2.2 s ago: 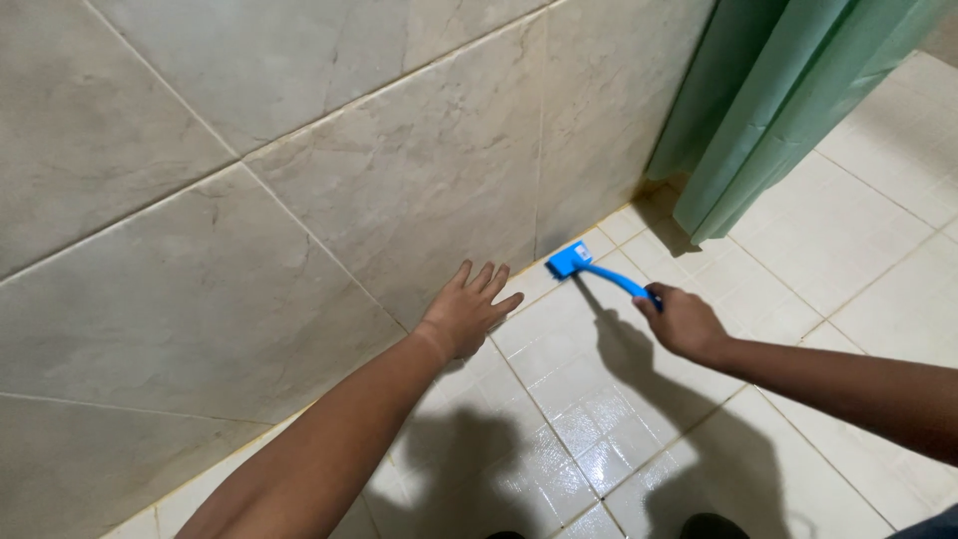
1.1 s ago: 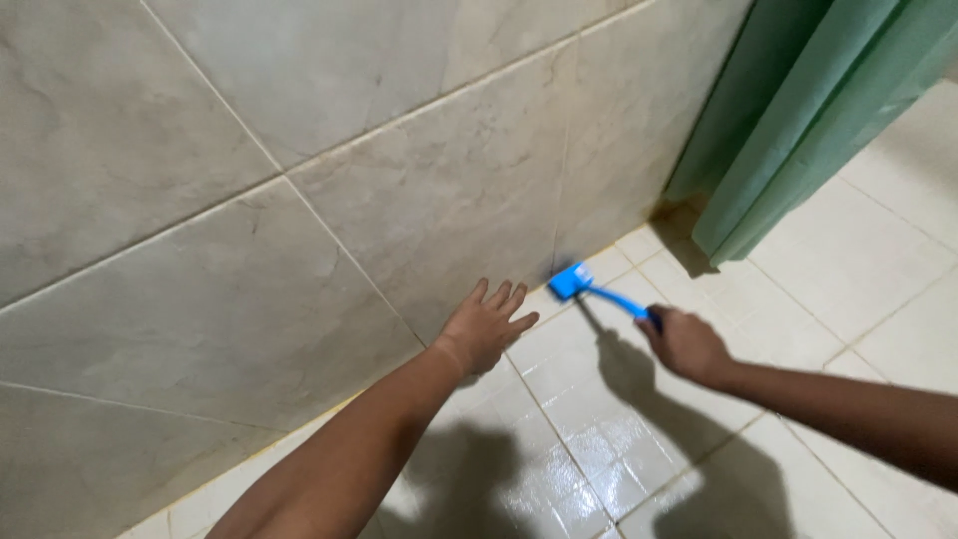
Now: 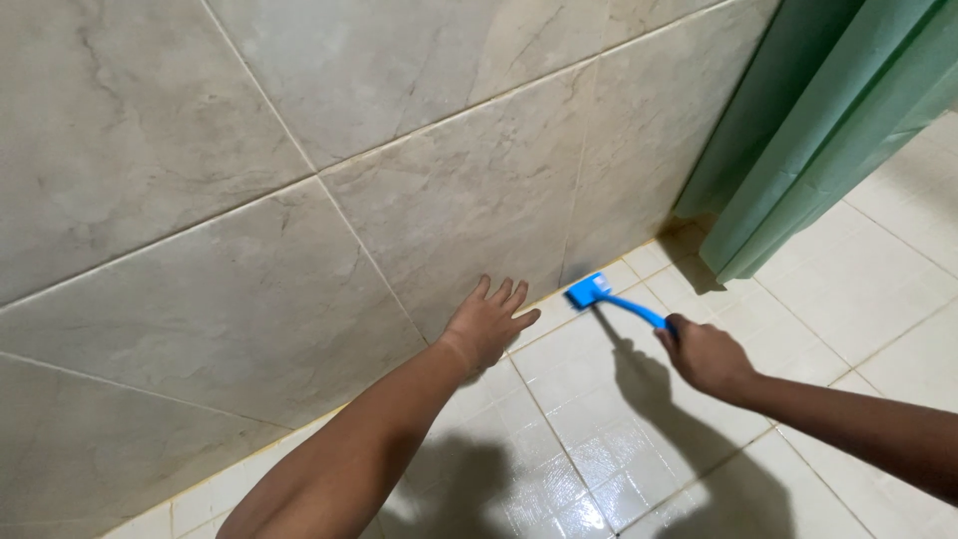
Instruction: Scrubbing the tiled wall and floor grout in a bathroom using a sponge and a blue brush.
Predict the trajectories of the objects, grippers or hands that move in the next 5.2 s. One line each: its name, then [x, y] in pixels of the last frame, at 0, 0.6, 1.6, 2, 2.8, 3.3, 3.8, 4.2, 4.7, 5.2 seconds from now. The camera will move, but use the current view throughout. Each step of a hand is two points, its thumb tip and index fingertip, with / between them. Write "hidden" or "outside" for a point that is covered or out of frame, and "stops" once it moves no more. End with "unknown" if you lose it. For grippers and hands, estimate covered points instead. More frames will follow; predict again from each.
blue long-handled scrub brush: [624, 304] [594, 320] [651, 294] [615, 313] [655, 284] [619, 301] [542, 339] [598, 307] [660, 300] [574, 368]
left hand: [498, 348]/[538, 309] [501, 344]/[514, 326] [532, 303]/[533, 298] [509, 321]/[521, 311] [498, 324]/[510, 313] [500, 320]/[505, 313] [498, 323]/[499, 320] stops
right hand: [657, 331]/[671, 336] [640, 345]/[654, 345] [690, 320]/[708, 323] [652, 340]/[667, 341] [689, 309]/[709, 311] [650, 327]/[669, 331] [581, 361]/[589, 360] [642, 328]/[648, 321] [702, 321]/[713, 313] [618, 378]/[625, 369]

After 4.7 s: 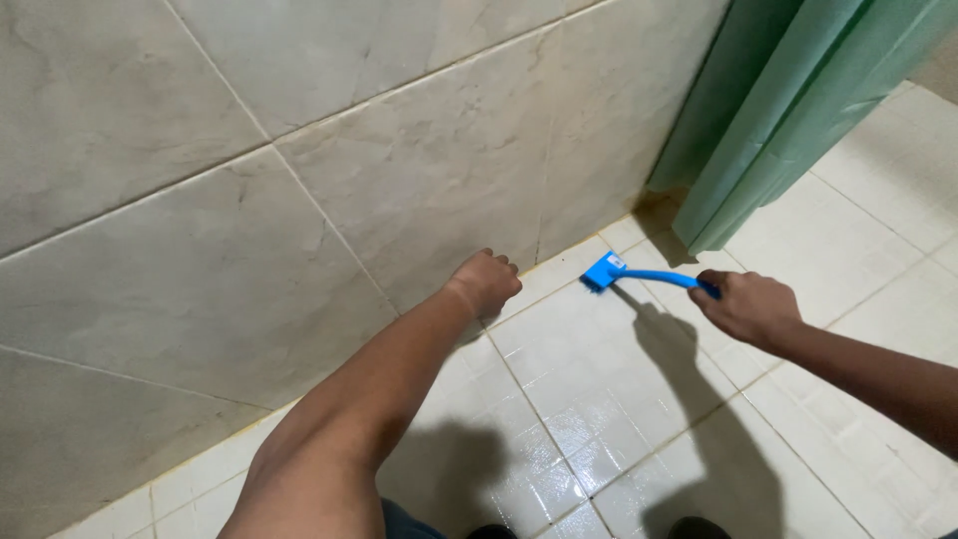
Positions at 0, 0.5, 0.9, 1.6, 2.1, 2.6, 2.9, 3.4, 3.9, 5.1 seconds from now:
blue long-handled scrub brush: [650, 274] [566, 343] [615, 314] [669, 265] [591, 303] [667, 256] [669, 258] [574, 315] [625, 279] [598, 315]
right hand: [691, 293]/[701, 285] [609, 350]/[616, 342] [667, 311]/[675, 302] [714, 260]/[729, 250] [635, 294]/[643, 285] [713, 255]/[727, 248] [715, 255]/[726, 249] [620, 309]/[630, 304] [674, 273]/[683, 268] [636, 293]/[668, 285]

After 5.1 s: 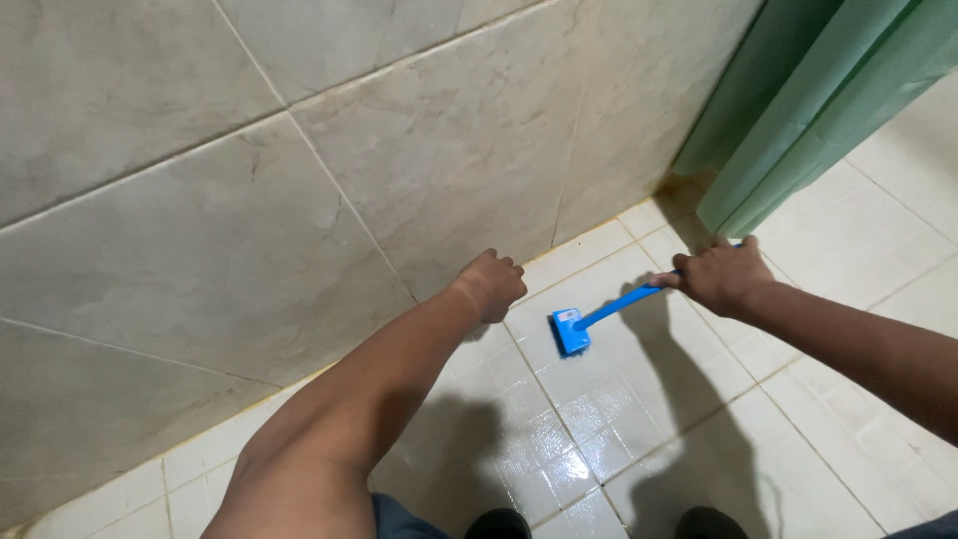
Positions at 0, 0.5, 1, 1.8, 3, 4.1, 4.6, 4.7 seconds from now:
blue long-handled scrub brush: [612, 307] [719, 264] [643, 287] [648, 282] [687, 303] [661, 314] [670, 300] [699, 287]
right hand: [653, 286]/[687, 278] [765, 248]/[806, 248] [692, 269]/[729, 280] [695, 266]/[733, 278] [703, 340]/[695, 300] [683, 352]/[664, 310] [705, 340]/[680, 299] [725, 326]/[707, 287]

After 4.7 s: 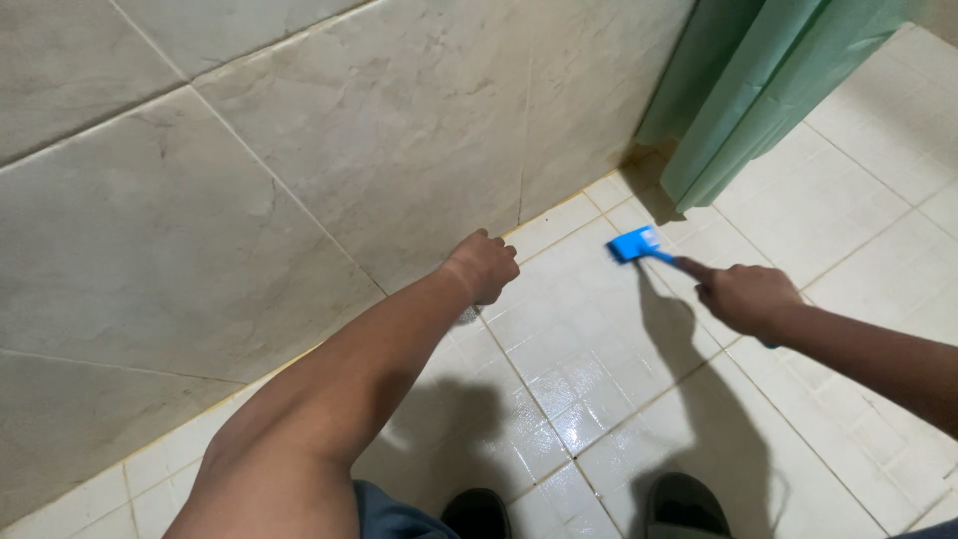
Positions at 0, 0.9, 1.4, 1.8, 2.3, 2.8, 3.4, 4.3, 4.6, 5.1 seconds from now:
blue long-handled scrub brush: [669, 259] [626, 292] [669, 269] [610, 306] [636, 282] [657, 275] [607, 305] [642, 278] [573, 312] [608, 252]
right hand: [696, 295]/[677, 259] [659, 330]/[632, 286] [692, 309]/[675, 267] [640, 350]/[618, 303] [666, 319]/[643, 276] [677, 317]/[658, 271] [635, 341]/[607, 299] [653, 311]/[639, 272] [606, 348]/[576, 307] [638, 285]/[614, 251]

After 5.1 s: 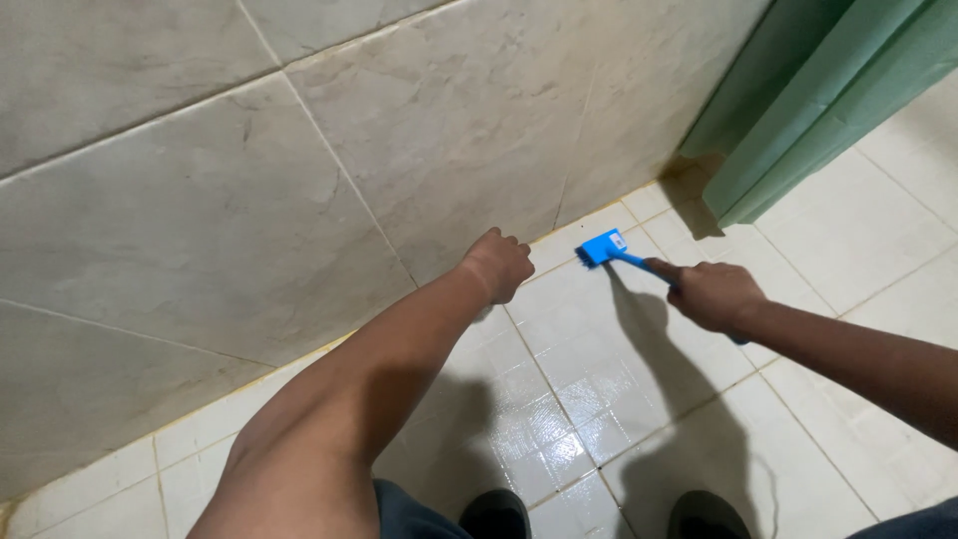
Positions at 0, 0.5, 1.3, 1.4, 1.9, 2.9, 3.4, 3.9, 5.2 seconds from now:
blue long-handled scrub brush: [639, 262] [666, 240] [562, 292] [587, 269] [695, 208] [649, 245] [729, 222] [672, 248] [622, 280]
right hand: [667, 298]/[645, 261] [680, 269]/[668, 235] [606, 320]/[570, 287] [627, 298]/[593, 265] [722, 230]/[709, 204] [685, 278]/[663, 243] [755, 249]/[746, 219] [699, 280]/[683, 245] [657, 311]/[632, 276]

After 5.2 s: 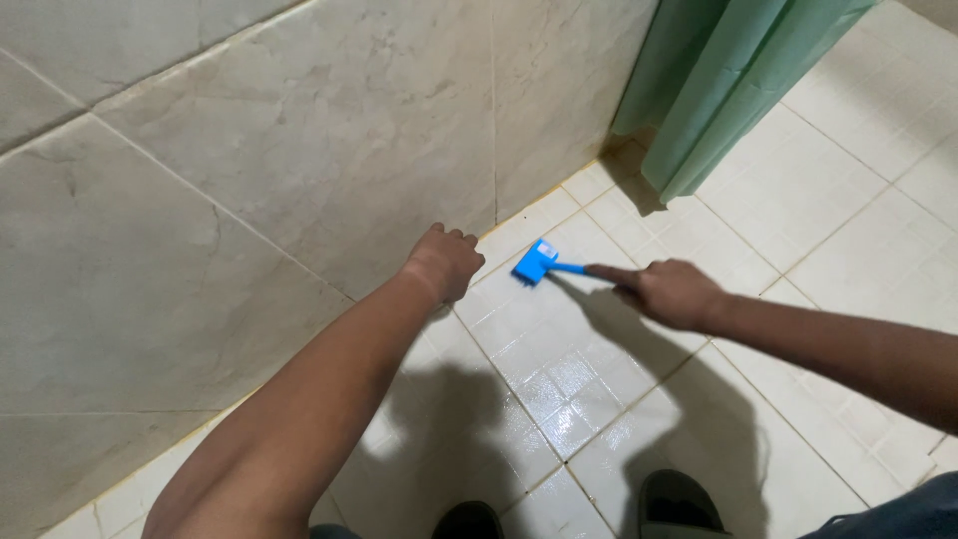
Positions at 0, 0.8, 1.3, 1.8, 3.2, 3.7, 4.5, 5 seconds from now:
blue long-handled scrub brush: [578, 269] [643, 210] [525, 302] [563, 266] [559, 262] [560, 264] [605, 232] [524, 312]
right hand: [616, 296]/[586, 264] [666, 237]/[649, 207] [557, 333]/[526, 291] [602, 295]/[571, 261] [579, 287]/[560, 254] [594, 289]/[567, 260] [624, 258]/[611, 226] [558, 335]/[528, 301]

